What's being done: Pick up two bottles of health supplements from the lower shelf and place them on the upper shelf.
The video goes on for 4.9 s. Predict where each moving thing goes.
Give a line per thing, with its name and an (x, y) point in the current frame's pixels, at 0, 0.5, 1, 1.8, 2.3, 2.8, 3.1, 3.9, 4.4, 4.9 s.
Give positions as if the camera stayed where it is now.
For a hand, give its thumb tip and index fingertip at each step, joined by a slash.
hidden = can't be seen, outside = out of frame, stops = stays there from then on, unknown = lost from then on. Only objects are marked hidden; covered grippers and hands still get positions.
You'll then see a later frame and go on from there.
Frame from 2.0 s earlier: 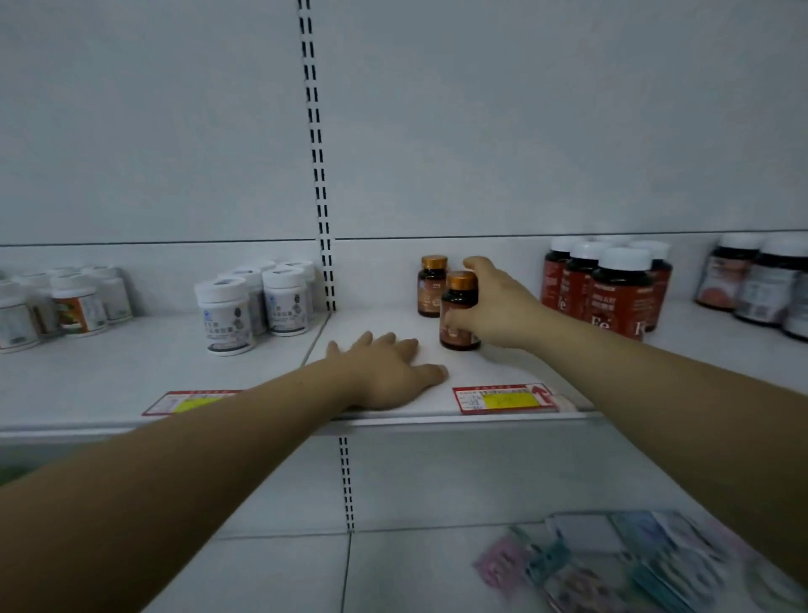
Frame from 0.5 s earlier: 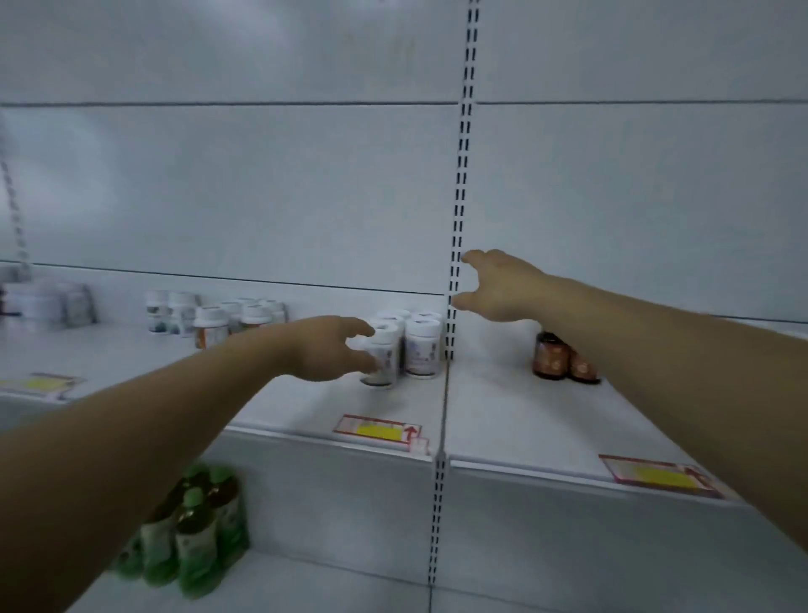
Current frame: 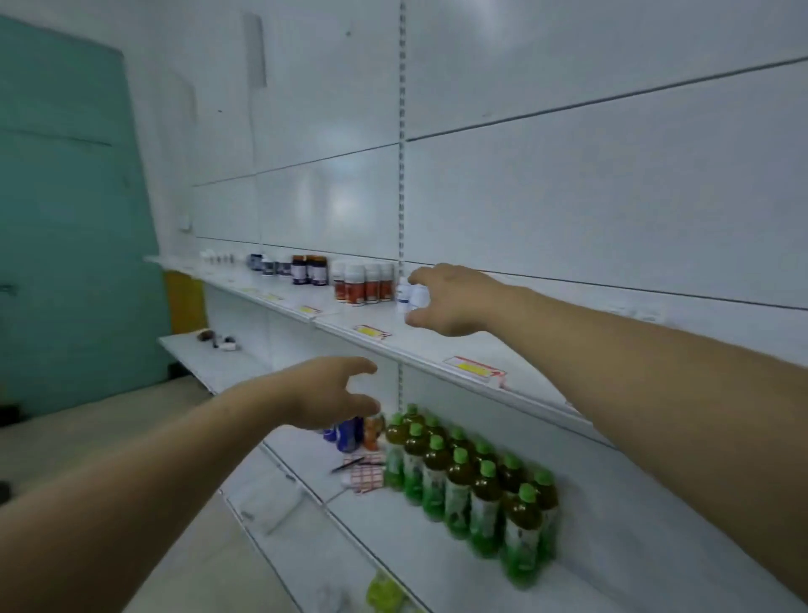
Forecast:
small white bottle with yellow label: hidden hidden hidden hidden (203, 330) (203, 330) (203, 330) (196, 329) (160, 302) (127, 272)
small white bottle with maroon label: hidden hidden hidden hidden (210, 327) (210, 327) (210, 327) (208, 327) (165, 304) (131, 271)
left hand: (381, 402)/(381, 361) (227, 389)/(229, 368) (156, 343)/(156, 336) (155, 318)/(159, 316) (146, 315)/(152, 314) (162, 315)/(169, 315) (178, 319)/(186, 318) (192, 330)/(195, 329) (156, 303)/(163, 296) (125, 275)/(126, 265)
right hand: (402, 314)/(410, 274) (221, 345)/(231, 322) (166, 330)/(176, 320) (173, 311)/(187, 307) (168, 307)/(181, 307) (184, 313)/(191, 315) (187, 321)/(191, 322) (205, 328)/(214, 325) (162, 304)/(168, 301) (133, 273)/(134, 265)

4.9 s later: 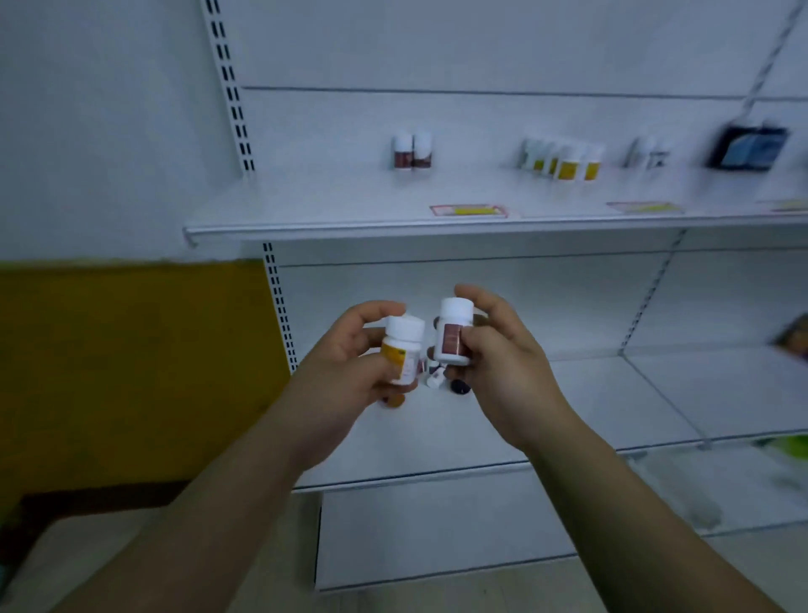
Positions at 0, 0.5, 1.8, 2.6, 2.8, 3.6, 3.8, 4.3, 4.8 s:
small white bottle with yellow label: (401, 350) (450, 183) (397, 173) (589, 181) (597, 177) (580, 169) stops
small white bottle with maroon label: (453, 331) (526, 162) (407, 154) stops
left hand: (395, 370)/(411, 314) (459, 196)/(469, 140) (403, 175)/(399, 151) (597, 190)/(591, 158) (606, 185)/(598, 163) (593, 175)/(564, 154) (618, 182)/(582, 155) (548, 342)/(507, 300) (455, 422)/(423, 396)
right hand: (463, 333)/(449, 295) (516, 158)/(518, 117) (402, 158)/(417, 152) (633, 186)/(628, 184) (632, 186)/(624, 182) (632, 188)/(626, 183) (653, 160)/(644, 156) (554, 231)/(540, 193) (493, 347)/(491, 323)

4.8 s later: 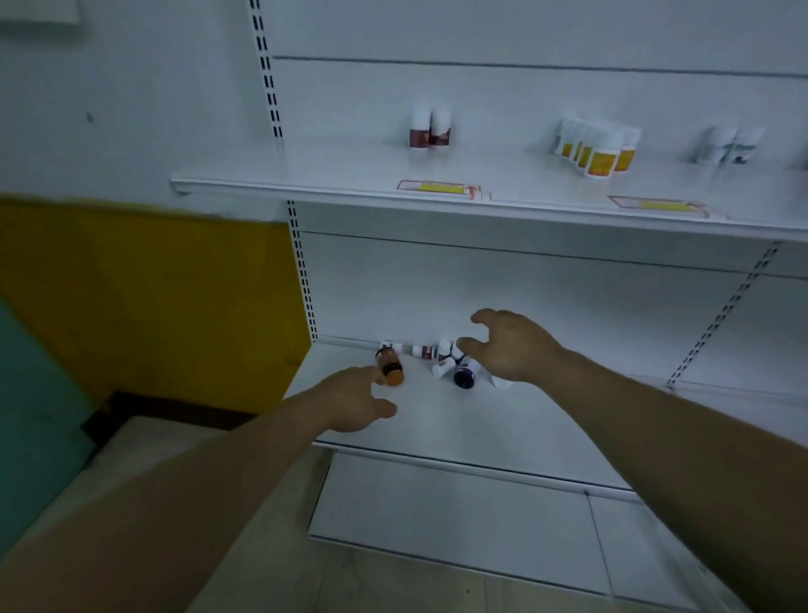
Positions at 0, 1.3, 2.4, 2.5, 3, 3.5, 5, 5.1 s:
small white bottle with maroon label: (424, 351) (431, 351) (362, 214) (371, 191) (385, 140) (423, 158) (445, 126) (442, 128)
small white bottle with yellow label: (443, 367) (447, 364) (454, 213) (468, 180) (473, 109) (473, 142) (484, 149) (505, 152)
left hand: (399, 405)/(384, 374) (427, 355)/(422, 342) (355, 205)/(376, 166) (368, 186)/(388, 136) (381, 126)/(397, 91) (419, 144)/(431, 119) (456, 132)/(454, 122) (473, 147)/(468, 143)
right hand: (457, 338)/(471, 314) (455, 380)/(454, 365) (439, 196)/(435, 171) (455, 163)/(454, 126) (476, 85)/(458, 62) (459, 139)/(468, 113) (480, 143)/(488, 122) (501, 146)/(510, 127)

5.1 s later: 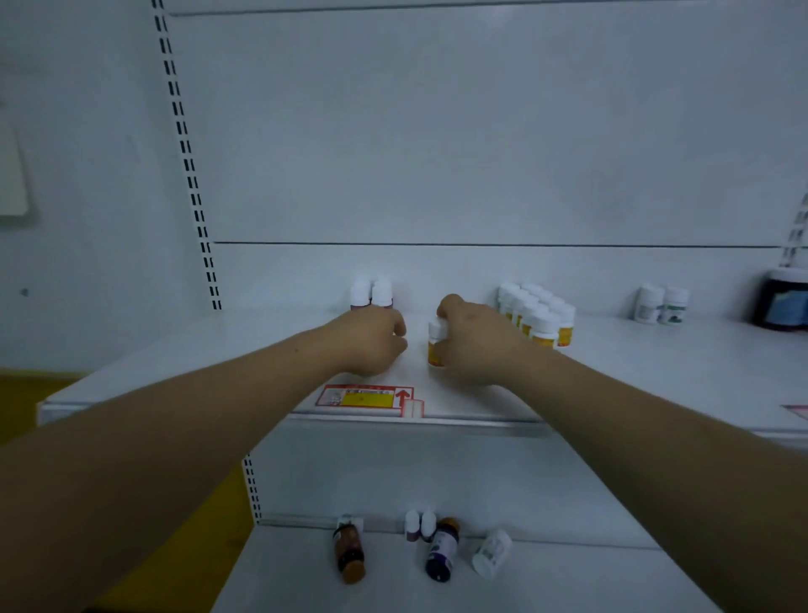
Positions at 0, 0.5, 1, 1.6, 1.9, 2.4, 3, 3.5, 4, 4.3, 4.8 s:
small white bottle with yellow label: (438, 343) (597, 361) (570, 343) stops
brown supplement bottle with orange cap: (348, 552) (348, 552) (348, 552) (348, 552) (348, 552) (348, 552) (348, 552) (354, 571) outside outside outside
purple supplement bottle with orange cap: (442, 550) (442, 550) (442, 550) (442, 550) (442, 550) (442, 550) (438, 546) (446, 574) outside outside outside
left hand: (406, 335)/(403, 326) (559, 390)/(531, 365) (550, 394)/(532, 363) (563, 399)/(532, 371) (475, 562)/(466, 463) outside (353, 587)/(342, 537) (357, 601)/(351, 560) outside/(254, 591) (185, 579)/(247, 602) (770, 594)/(765, 458)
right hand: (432, 340)/(440, 316) (597, 363)/(587, 322) (573, 342)/(574, 312) (571, 342)/(584, 301) (489, 414)/(507, 351) (376, 596)/(396, 522) (418, 569)/(427, 537) (434, 585)/(440, 569) outside outside outside

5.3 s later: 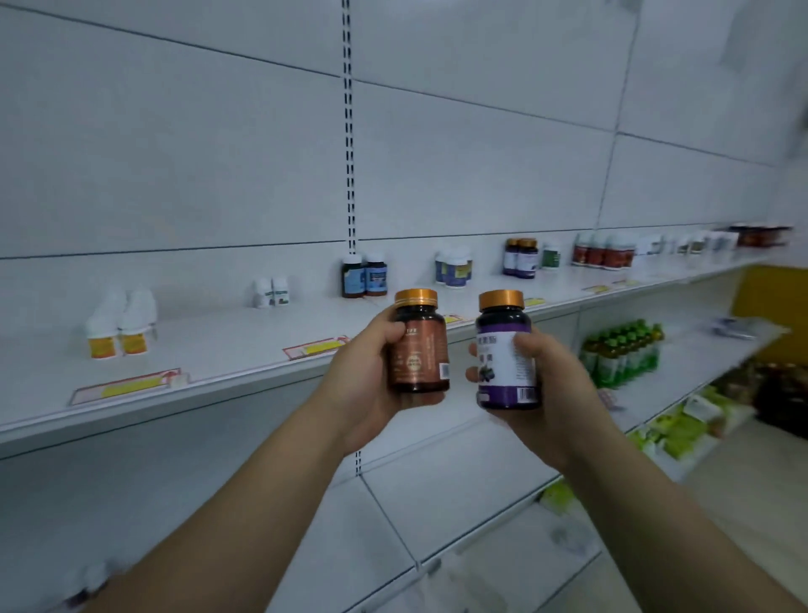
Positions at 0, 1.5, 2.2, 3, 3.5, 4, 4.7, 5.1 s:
brown supplement bottle with orange cap: (418, 341) (565, 270) (555, 266) (575, 252) (665, 248) (712, 245) (727, 244) (759, 239)
purple supplement bottle with orange cap: (506, 350) (573, 259) (538, 258) stops
left hand: (405, 326)/(431, 302) (573, 273)/(559, 253) (567, 272)/(545, 252) (586, 260)/(567, 239) (672, 256)/(656, 239) (720, 252)/(703, 237) (734, 249)/(721, 236) (766, 245)/(752, 233)
right hand: (499, 344)/(476, 323) (575, 253)/(572, 242) (543, 260)/(536, 246) (581, 262)/(570, 254) (659, 259)/(653, 257) (716, 260)/(714, 266) (728, 254)/(724, 258) (756, 251)/(752, 253)

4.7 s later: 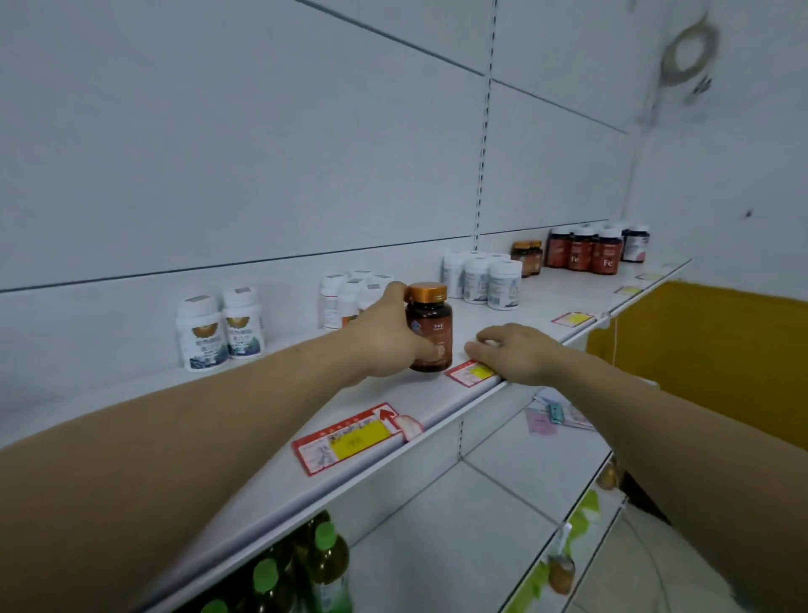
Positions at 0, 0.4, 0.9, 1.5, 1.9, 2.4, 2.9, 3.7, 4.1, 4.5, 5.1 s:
brown supplement bottle with orange cap: (428, 327) (556, 284) (563, 270) (544, 261) (547, 260) hidden hidden hidden hidden hidden hidden
left hand: (443, 347)/(421, 295) (571, 300)/(545, 266) (576, 277)/(550, 254) (557, 268)/(530, 256) (561, 266)/(524, 253) (617, 312)/(575, 290) outside unknown
right hand: (462, 341)/(474, 340) (562, 307)/(561, 306) (578, 284)/(574, 279) (557, 279)/(541, 271) (560, 277)/(542, 272) (566, 245)/(527, 228) unknown

